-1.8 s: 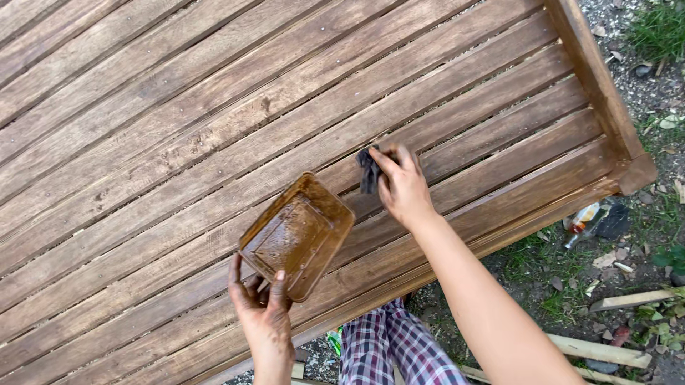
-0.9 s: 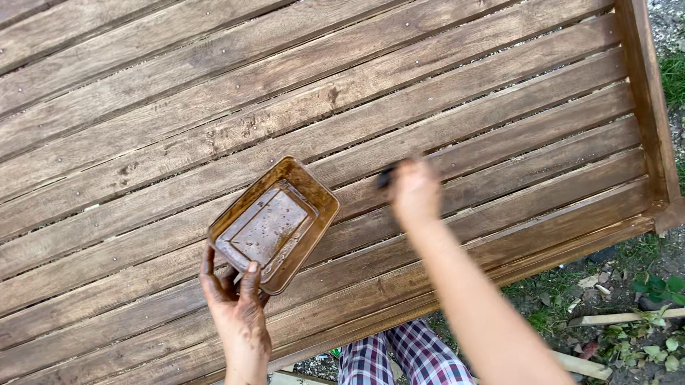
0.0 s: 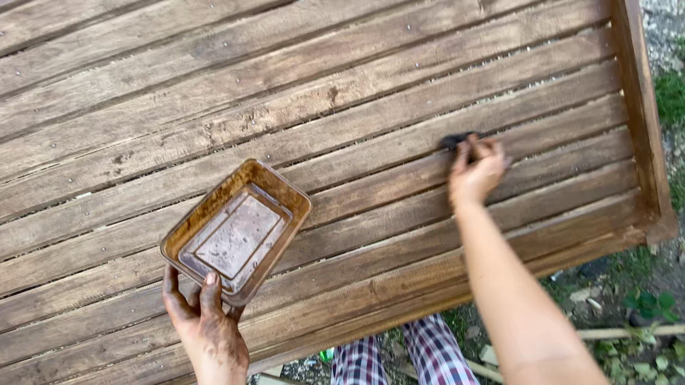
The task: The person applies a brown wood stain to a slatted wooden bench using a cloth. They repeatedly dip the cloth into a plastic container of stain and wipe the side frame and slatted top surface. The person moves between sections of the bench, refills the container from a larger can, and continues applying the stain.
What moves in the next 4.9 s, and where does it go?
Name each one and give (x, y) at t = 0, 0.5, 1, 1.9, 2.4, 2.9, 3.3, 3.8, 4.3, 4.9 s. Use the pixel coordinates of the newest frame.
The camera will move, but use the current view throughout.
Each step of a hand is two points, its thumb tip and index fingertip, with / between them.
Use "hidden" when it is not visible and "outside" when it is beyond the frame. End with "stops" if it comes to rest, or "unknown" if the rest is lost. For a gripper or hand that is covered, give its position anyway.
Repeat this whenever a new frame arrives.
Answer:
brown-stained rectangular plastic container: (237, 231) (259, 227) (317, 208) (484, 219) (499, 224) (465, 217) (446, 215) (442, 199) (443, 209) (509, 233)
dark staining cloth: (458, 142) (427, 154) (571, 147) (548, 185) (480, 207) (520, 182) (509, 178) (496, 184) (471, 218) (545, 195)
left hand: (212, 277)/(169, 263) (237, 274)/(193, 262) (299, 254)/(253, 241) (474, 240)/(425, 207) (517, 255)/(464, 213) (461, 245)/(408, 211) (438, 243)/(386, 214) (432, 229)/(378, 205) (432, 238)/(381, 214) (503, 254)/(454, 213)
right hand: (454, 144)/(458, 143) (434, 153)/(441, 154) (571, 148)/(575, 144) (549, 195)/(548, 187) (484, 218)/(476, 201) (525, 194)/(517, 179) (517, 184)/(512, 170) (515, 188)/(504, 175) (477, 235)/(475, 222) (546, 211)/(540, 199)

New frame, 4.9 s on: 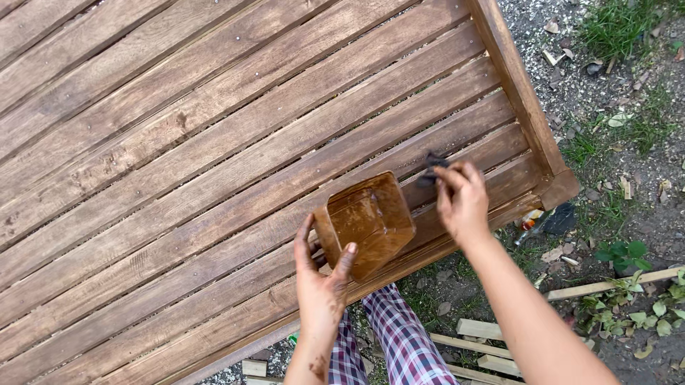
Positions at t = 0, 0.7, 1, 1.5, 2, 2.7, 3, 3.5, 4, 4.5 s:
brown-stained rectangular plastic container: (365, 225) (375, 226) (360, 226) (321, 215) (294, 217) (297, 220) (326, 215) (366, 218) (370, 216) (325, 218)
dark staining cloth: (433, 169) (396, 218) (433, 179) (442, 168) (369, 207) (425, 166) (452, 149) (387, 196) (391, 207) (414, 182)
left hand: (356, 248)/(308, 214) (399, 260)/(348, 211) (351, 253)/(307, 215) (304, 245)/(256, 220) (271, 247)/(226, 229) (275, 250)/(233, 232) (308, 241)/(264, 219) (378, 239)/(328, 202) (388, 242)/(337, 199) (326, 241)/(274, 212)
right hand: (437, 186)/(430, 174) (402, 239)/(388, 223) (434, 199)/(424, 182) (446, 186)/(435, 172) (358, 228)/(359, 220) (429, 180)/(424, 156) (455, 173)/(444, 148) (394, 215)/(385, 188) (397, 218)/(387, 197) (422, 192)/(412, 167)

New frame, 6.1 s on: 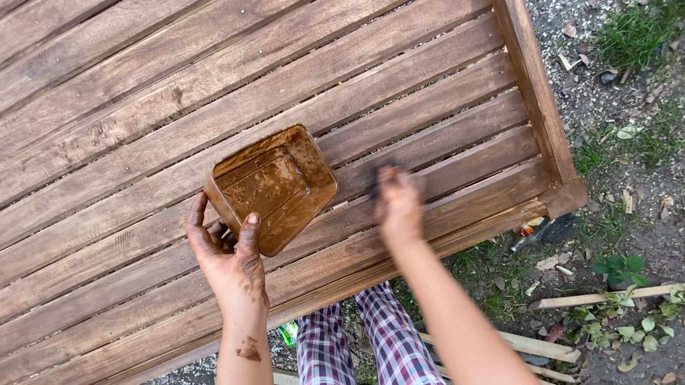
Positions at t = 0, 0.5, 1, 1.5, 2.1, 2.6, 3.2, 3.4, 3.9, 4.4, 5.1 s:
brown-stained rectangular plastic container: (271, 189) (276, 204) (301, 219) (294, 222) (288, 214) (277, 212) (255, 222) (267, 225) (346, 221) (389, 231) (442, 238)
dark staining cloth: (380, 184) (441, 154) (331, 204) (371, 189) (408, 174) (383, 184) (528, 142) (479, 173) (463, 188) (511, 184) (538, 222)
left hand: (259, 216)/(201, 197) (264, 227)/(210, 205) (319, 240)/(263, 206) (306, 242)/(251, 207) (284, 235)/(230, 211) (271, 233)/(216, 212) (249, 246)/(194, 226) (263, 247)/(209, 229) (349, 240)/(301, 197) (392, 252)/(346, 203) (438, 260)/(402, 203)
right hand: (391, 176)/(385, 180) (448, 162)/(445, 142) (343, 207)/(333, 186) (381, 203)/(371, 179) (408, 183)/(411, 165) (394, 199)/(388, 174) (531, 156)/(527, 148) (477, 198)/(475, 179) (465, 199)/(462, 189) (506, 202)/(513, 184) (531, 206)/(540, 199)

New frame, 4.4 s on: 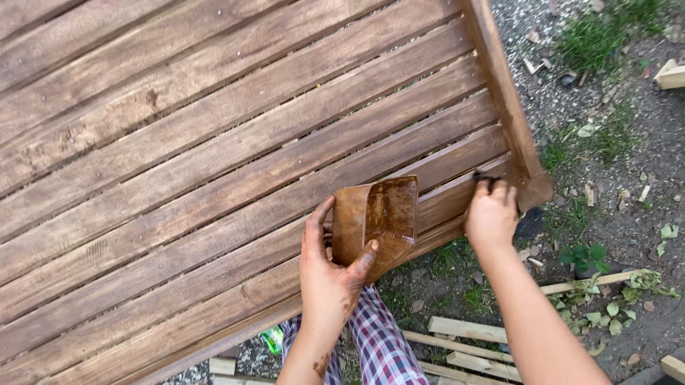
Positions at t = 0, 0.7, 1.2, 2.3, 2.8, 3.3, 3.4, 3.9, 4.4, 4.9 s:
brown-stained rectangular plastic container: (375, 225) (422, 229) (459, 211) (515, 146) (496, 157) (465, 144) (463, 150) (467, 168) (389, 154) (409, 157)
dark staining cloth: (485, 180) (511, 213) (532, 241) (520, 200) (500, 183) (504, 185) (508, 184) (507, 165) (506, 146) (523, 195)
left hand: (378, 245)/(332, 199) (421, 250)/(386, 197) (461, 231)/(423, 179) (485, 199)/(509, 140) (470, 212)/(489, 152) (451, 195)/(437, 141) (453, 195)/(440, 141) (448, 220)/(447, 166) (386, 190)/(343, 157) (401, 191)/(361, 156)
right hand: (481, 197)/(486, 180) (503, 200)/(511, 193) (538, 244)/(541, 233) (515, 211)/(525, 199) (491, 202)/(511, 179) (497, 204)/(514, 183) (500, 200)/(515, 180) (462, 172)/(465, 163) (502, 155)/(503, 147) (513, 208)/(516, 198)

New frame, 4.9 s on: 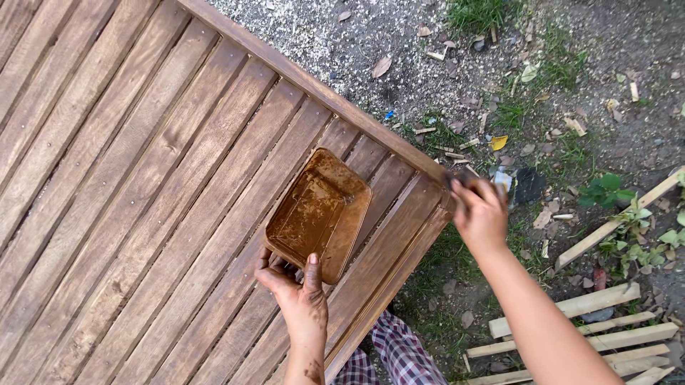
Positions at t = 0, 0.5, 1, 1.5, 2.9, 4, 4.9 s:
brown-stained rectangular plastic container: (318, 215) (304, 213) (255, 200) (255, 200) outside outside outside
dark staining cloth: (458, 180) (456, 179) (453, 179) (319, 79) outside outside outside
left hand: (315, 254)/(268, 242) (285, 261)/(270, 260) (292, 240)/(243, 235) (297, 244)/(254, 235) outside outside outside
right hand: (457, 196)/(454, 186) (438, 177)/(444, 159) (458, 201)/(455, 173) (336, 102)/(325, 86) outside outside unknown

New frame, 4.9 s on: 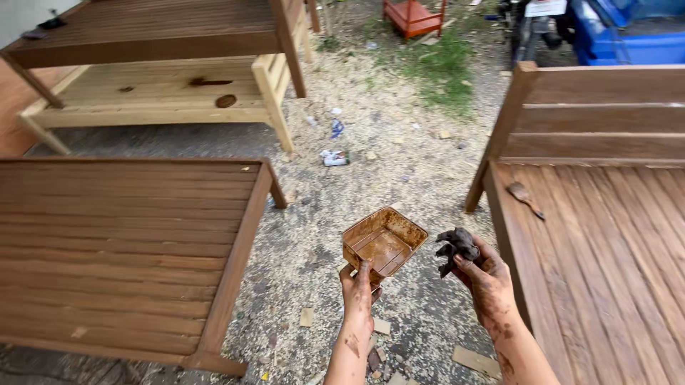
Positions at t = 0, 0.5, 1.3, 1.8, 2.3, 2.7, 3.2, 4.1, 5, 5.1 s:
brown-stained rectangular plastic container: (383, 244) (322, 222) (301, 129) (262, 111) (205, 121) (196, 111) (205, 123) (75, 137) outside outside
dark staining cloth: (457, 249) (367, 197) (333, 101) (285, 88) (222, 83) (203, 74) (196, 75) (76, 132) outside outside
left hand: (367, 260)/(360, 264) (304, 237)/(294, 250) (290, 146)/(287, 155) (254, 124)/(251, 134) (200, 139)/(206, 145) (197, 127)/(198, 132) (192, 138)/(190, 146) (78, 137)/(80, 148) outside outside
right hand: (457, 258)/(462, 235) (369, 191)/(366, 190) (336, 99)/(331, 88) (284, 81)/(280, 80) (221, 83)/(216, 76) (202, 67)/(197, 68) (200, 74)/(191, 73) (58, 88)/(45, 91) outside outside

